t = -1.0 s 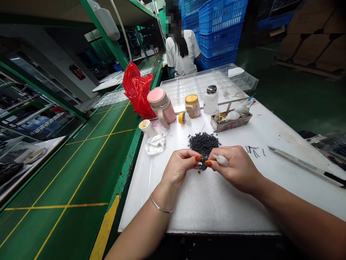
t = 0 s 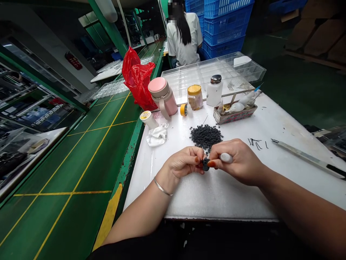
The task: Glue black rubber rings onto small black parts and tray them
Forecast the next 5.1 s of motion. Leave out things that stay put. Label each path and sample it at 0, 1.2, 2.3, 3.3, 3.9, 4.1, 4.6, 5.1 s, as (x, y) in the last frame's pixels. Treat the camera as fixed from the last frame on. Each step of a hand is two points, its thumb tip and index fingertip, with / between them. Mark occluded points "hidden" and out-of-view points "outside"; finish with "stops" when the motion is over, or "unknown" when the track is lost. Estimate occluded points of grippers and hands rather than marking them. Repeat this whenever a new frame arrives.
small translucent glue bottle: (226, 157) (222, 150) (226, 148) (223, 151) (221, 156) (221, 157) (226, 144) (224, 145)
small black plastic part: (205, 164) (211, 157) (208, 155) (209, 162) (211, 174) (211, 176) (209, 155) (204, 146)
left hand: (201, 160)/(199, 161) (199, 154)/(196, 155) (205, 155)/(199, 152) (208, 166)/(203, 162) (208, 182)/(203, 170) (208, 183)/(202, 171) (205, 159)/(198, 147) (208, 151)/(204, 139)
right hand: (205, 164)/(216, 168) (214, 158)/(217, 160) (210, 155)/(217, 159) (211, 161)/(217, 164) (212, 170)/(219, 172) (210, 172)/(220, 175) (212, 154)/(218, 159) (206, 146)/(211, 153)

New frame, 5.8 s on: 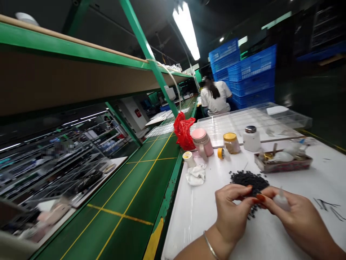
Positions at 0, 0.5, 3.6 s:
small translucent glue bottle: (281, 201) (278, 198) (268, 191)
small black plastic part: (254, 194) (249, 187) (247, 185)
left hand: (261, 199)/(254, 189) (256, 196)/(246, 183) (251, 192)/(247, 179)
right hand: (257, 196)/(261, 204) (256, 195)/(257, 199) (255, 190)/(258, 195)

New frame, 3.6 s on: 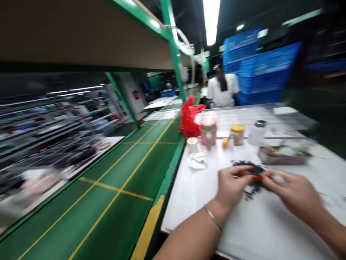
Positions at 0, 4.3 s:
small translucent glue bottle: (278, 179) outside
left hand: (262, 178)/(256, 167) (254, 178)/(240, 172)
right hand: (264, 177)/(265, 182) outside

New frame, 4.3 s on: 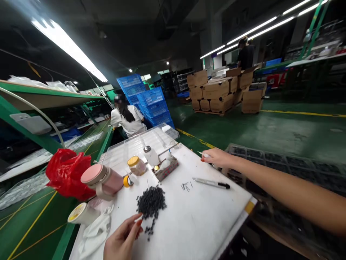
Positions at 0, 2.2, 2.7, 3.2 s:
small translucent glue bottle: (206, 155) (189, 171) stops

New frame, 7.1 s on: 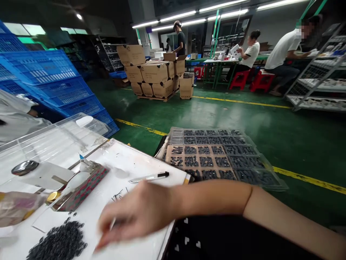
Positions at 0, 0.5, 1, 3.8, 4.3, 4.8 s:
handful of black plastic parts: (115, 225) outside outside stops

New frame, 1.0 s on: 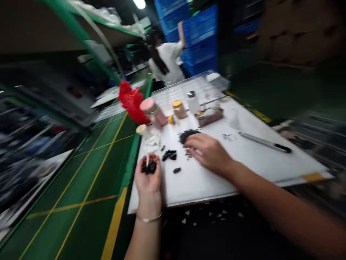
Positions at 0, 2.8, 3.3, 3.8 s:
right hand: (185, 151)/(184, 151) (271, 129)/(273, 129) (253, 130)/(256, 129) unknown

